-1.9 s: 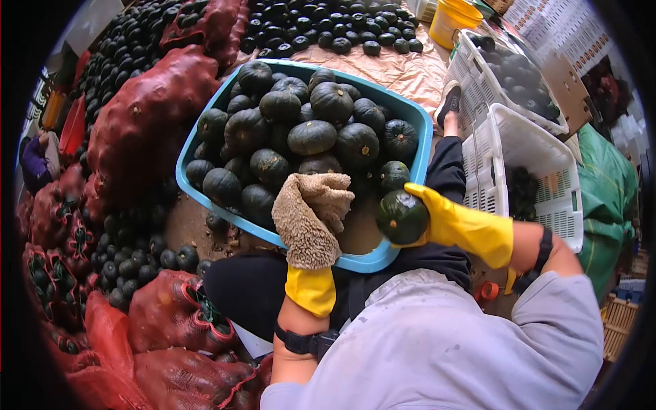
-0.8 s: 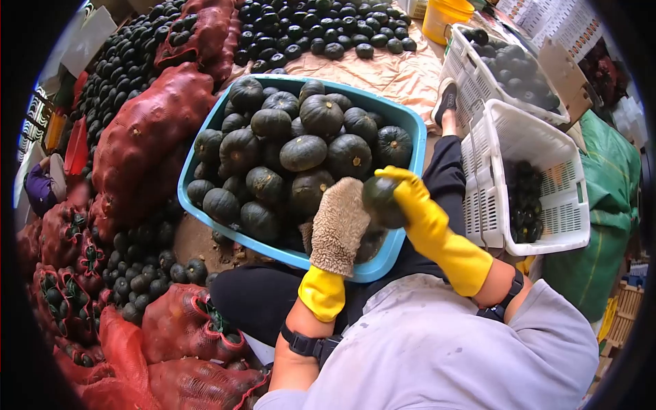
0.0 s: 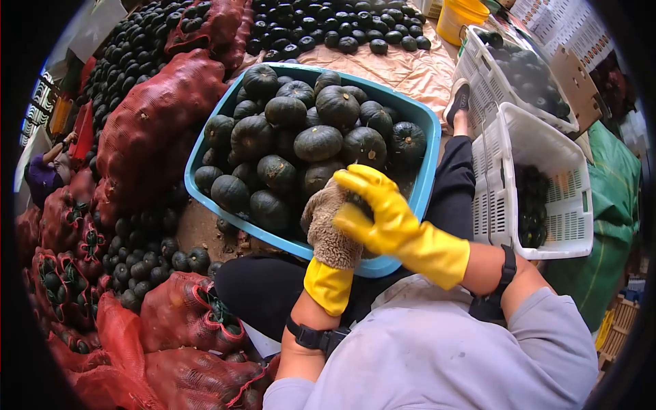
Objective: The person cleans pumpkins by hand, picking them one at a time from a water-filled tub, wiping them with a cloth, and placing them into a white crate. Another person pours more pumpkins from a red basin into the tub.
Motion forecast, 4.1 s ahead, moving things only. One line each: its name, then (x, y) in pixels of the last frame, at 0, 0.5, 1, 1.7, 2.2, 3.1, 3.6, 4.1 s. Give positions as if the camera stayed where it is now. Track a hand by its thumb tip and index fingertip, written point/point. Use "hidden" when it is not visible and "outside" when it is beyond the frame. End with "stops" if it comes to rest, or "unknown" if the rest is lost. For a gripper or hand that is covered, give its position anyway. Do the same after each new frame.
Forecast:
beige fuzzy cloth: (330, 225) (327, 223) (323, 226) (353, 235) (349, 230) (349, 230) (353, 232) (339, 222)
dark green pumpkin: (357, 205) (365, 214) (353, 202) (574, 167) hidden hidden hidden hidden
dark green pumpkin: (373, 182) (373, 182) (373, 182) (373, 182) (373, 182) (380, 191) (363, 172) (360, 203)
left hand: (377, 205)/(360, 171) (375, 225)/(349, 179) (366, 205)/(347, 179) (372, 245)/(373, 230) (372, 231)/(369, 215) (377, 227)/(360, 203) (381, 207)/(362, 179) (377, 202)/(360, 176)
right hand: (345, 217)/(342, 184) (365, 222)/(354, 179) (357, 208)/(359, 174) (448, 165)/(429, 151) (373, 181)/(374, 161) (367, 195)/(370, 184) (345, 191)/(359, 155) (345, 201)/(340, 179)

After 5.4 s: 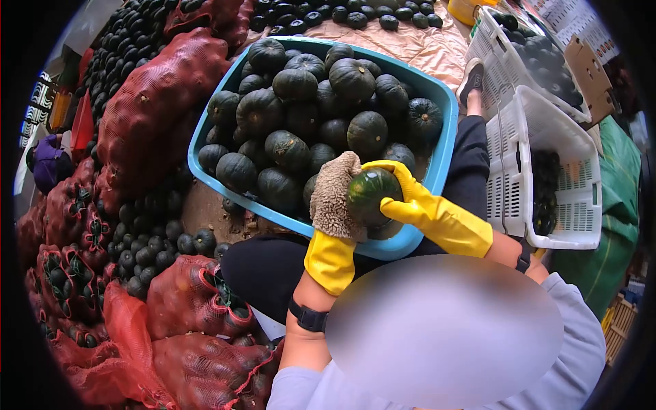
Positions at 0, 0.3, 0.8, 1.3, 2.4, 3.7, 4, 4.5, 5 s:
beige fuzzy cloth: (334, 197) (341, 197) (343, 200) (327, 196) (332, 189) (336, 190) (340, 194) (350, 191) (339, 183)
dark green pumpkin: (373, 196) (374, 187) (377, 200) (394, 190) hidden hidden hidden hidden hidden
dark green pumpkin: hidden hidden hidden (380, 217) (369, 214) (357, 171) (398, 187) (601, 173) hidden
dark green pumpkin: (398, 160) (398, 160) (398, 160) (398, 160) (398, 160) (398, 160) (397, 160) (395, 161) (374, 187)
left hand: (374, 200)/(361, 164) (383, 192)/(367, 172) (384, 186)/(368, 177) (352, 173)/(359, 169) (371, 183)/(359, 161) (373, 161)/(354, 138) (354, 156)/(362, 166) (351, 150)/(364, 154) (387, 190)/(371, 153)
right hand: (375, 207)/(366, 163) (369, 206)/(371, 160) (379, 218)/(363, 165) (399, 209)/(385, 171) (372, 227)/(362, 200) (353, 176)/(347, 147) (404, 168)/(389, 147) (389, 171)/(402, 141) (376, 192)/(378, 149)

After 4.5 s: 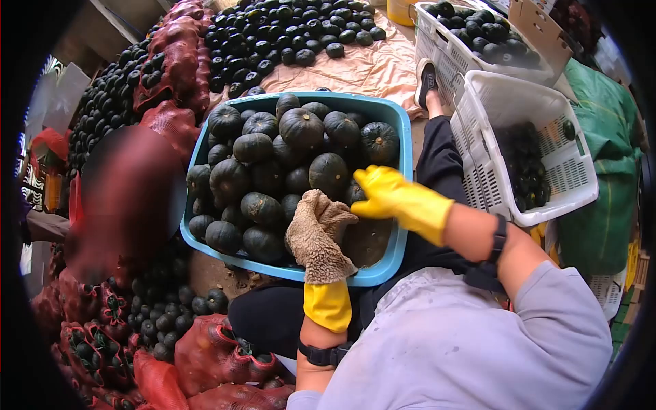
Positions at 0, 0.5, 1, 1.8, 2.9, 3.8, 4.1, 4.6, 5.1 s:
beige fuzzy cloth: (320, 234) (307, 230) (322, 237) (300, 242) (299, 245) (295, 237) (303, 232) (324, 234) (311, 230)
dark green pumpkin: (360, 192) (337, 226) (323, 177) (332, 225) (375, 239) hidden hidden hidden hidden
dark green pumpkin: hidden hidden hidden hidden (337, 187) (358, 195) (356, 210) (331, 166) (331, 200)
left hand: (311, 197)/(324, 197) (352, 224)/(327, 196) (354, 207)/(327, 179) (348, 225)/(323, 203) (279, 214)/(310, 202) (275, 204)/(291, 195) (284, 198)/(298, 190) (357, 199)/(345, 182) (352, 202)/(330, 176)
right hand: (354, 204)/(362, 172) (337, 232)/(329, 193) (312, 210)/(318, 163) (334, 222)/(320, 193) (383, 197)/(356, 221) (369, 214)/(349, 199) (373, 239)/(348, 211) (317, 193)/(319, 163) (322, 203)/(309, 184)

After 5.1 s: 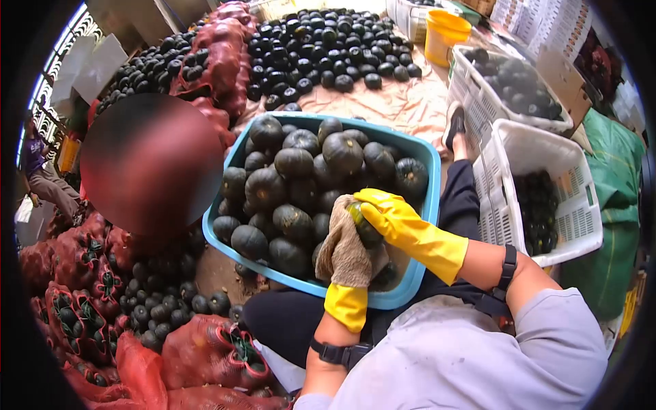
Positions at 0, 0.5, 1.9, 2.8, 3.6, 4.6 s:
beige fuzzy cloth: (343, 248) (341, 249) (341, 257) (340, 259) (333, 257) (322, 256)
dark green pumpkin: (366, 223) (365, 234) (376, 244) (376, 236) (356, 225) hidden
left hand: (385, 228)/(370, 202) (390, 236)/(366, 210) (377, 254)/(363, 222) (370, 238)/(359, 221) (364, 222)/(349, 214) (308, 229)/(321, 219)
right hand: (358, 225)/(349, 206) (367, 246)/(358, 207) (370, 253)/(368, 219) (376, 240)/(376, 213) (358, 227)/(362, 195) (386, 243)/(375, 207)

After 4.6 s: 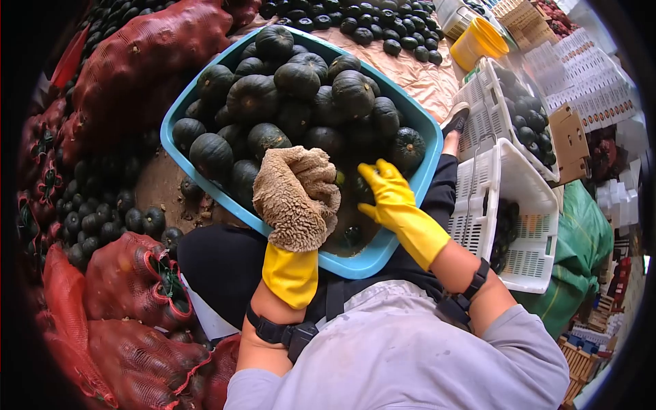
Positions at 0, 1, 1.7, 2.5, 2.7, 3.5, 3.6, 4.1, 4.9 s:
beige fuzzy cloth: (296, 197) (296, 192) (279, 191) (298, 190) (307, 182) (317, 192) (306, 191) (300, 190) (298, 193)
dark green pumpkin: (367, 187) (373, 173) (558, 208) hidden hidden hidden hidden hidden hidden
dark green pumpkin: hidden hidden (377, 193) (382, 191) (384, 172) (343, 175) (337, 188) (331, 181) (334, 188)
left hand: (291, 160)/(309, 154) (291, 152)/(314, 144) (274, 149)/(288, 143) (304, 145)/(314, 140) (331, 146)/(331, 140) (367, 182)/(358, 149) (356, 195)/(349, 156) (351, 181)/(325, 153) (351, 199)/(326, 152)
right hand: (364, 205)/(365, 163) (380, 168)/(376, 152) (369, 196)/(370, 175) (371, 201)/(376, 175) (391, 166)/(380, 148) (333, 168)/(336, 143) (332, 176)/(332, 150) (334, 178)/(333, 150) (334, 184)/(329, 156)

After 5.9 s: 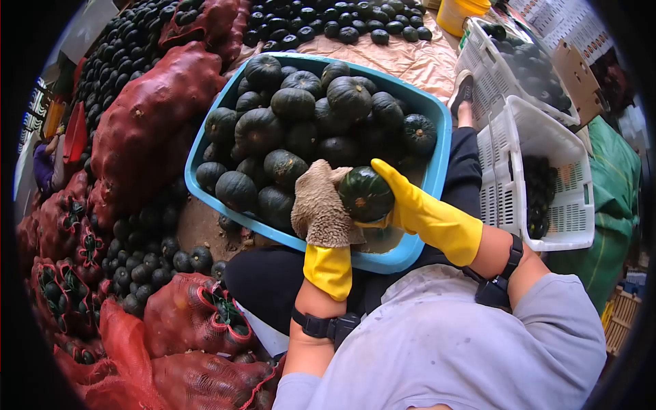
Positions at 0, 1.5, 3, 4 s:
beige fuzzy cloth: (322, 205) (340, 187) (334, 210) (327, 204)
dark green pumpkin: hidden (357, 192) (350, 179) (354, 186)
left hand: (366, 225)/(339, 176) (394, 171)/(385, 154) (364, 181)/(345, 165) (359, 190)/(342, 166)
right hand: (379, 158)/(349, 178) (346, 190)/(348, 163) (346, 192)/(349, 155) (368, 175)/(358, 165)

